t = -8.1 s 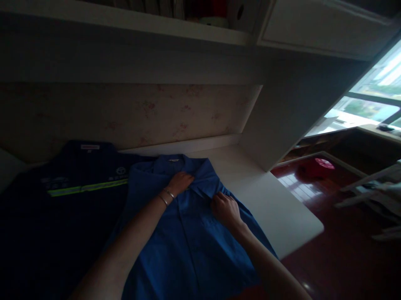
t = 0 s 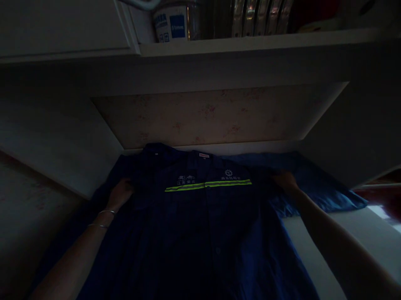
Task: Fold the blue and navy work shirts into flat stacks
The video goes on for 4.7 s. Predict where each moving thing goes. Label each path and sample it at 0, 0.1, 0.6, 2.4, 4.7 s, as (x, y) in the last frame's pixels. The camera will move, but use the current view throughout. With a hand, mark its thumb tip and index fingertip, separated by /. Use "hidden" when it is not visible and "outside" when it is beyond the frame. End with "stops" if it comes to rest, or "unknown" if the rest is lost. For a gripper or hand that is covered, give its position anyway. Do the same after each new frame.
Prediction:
navy work shirt with chest logos: (210, 238) (209, 236) (210, 234) (208, 238) (216, 211)
left hand: (135, 185)/(133, 179) (140, 183)/(139, 176) (159, 186)/(154, 179) (148, 185)/(141, 175) (167, 182)/(167, 184)
right hand: (272, 172)/(275, 167) (267, 169)/(270, 163) (257, 175)/(257, 169) (265, 169)/(266, 166) (276, 176)/(274, 170)

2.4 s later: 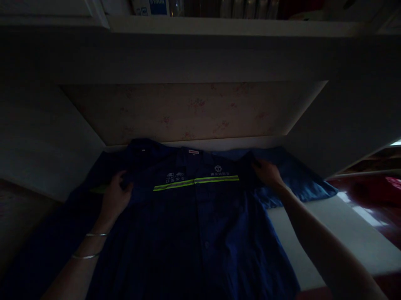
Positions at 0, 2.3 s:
navy work shirt with chest logos: (197, 233) (206, 211)
left hand: (133, 183)/(125, 173) (153, 180)/(153, 182)
right hand: (252, 164)/(253, 161) (262, 171)/(260, 165)

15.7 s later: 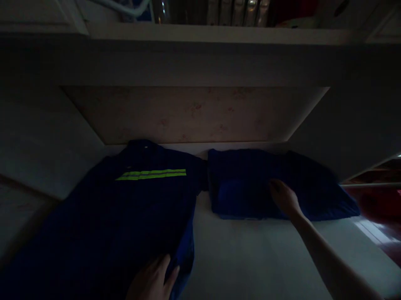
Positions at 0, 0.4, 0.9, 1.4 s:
navy work shirt with green stripe: (125, 225) (99, 239) (144, 255) (190, 239)
left hand: (172, 267)/(172, 262) (115, 277)/(123, 259) outside outside
right hand: (266, 186)/(265, 182) (184, 195)/(188, 185) (209, 161)/(216, 141) (266, 205)/(272, 192)

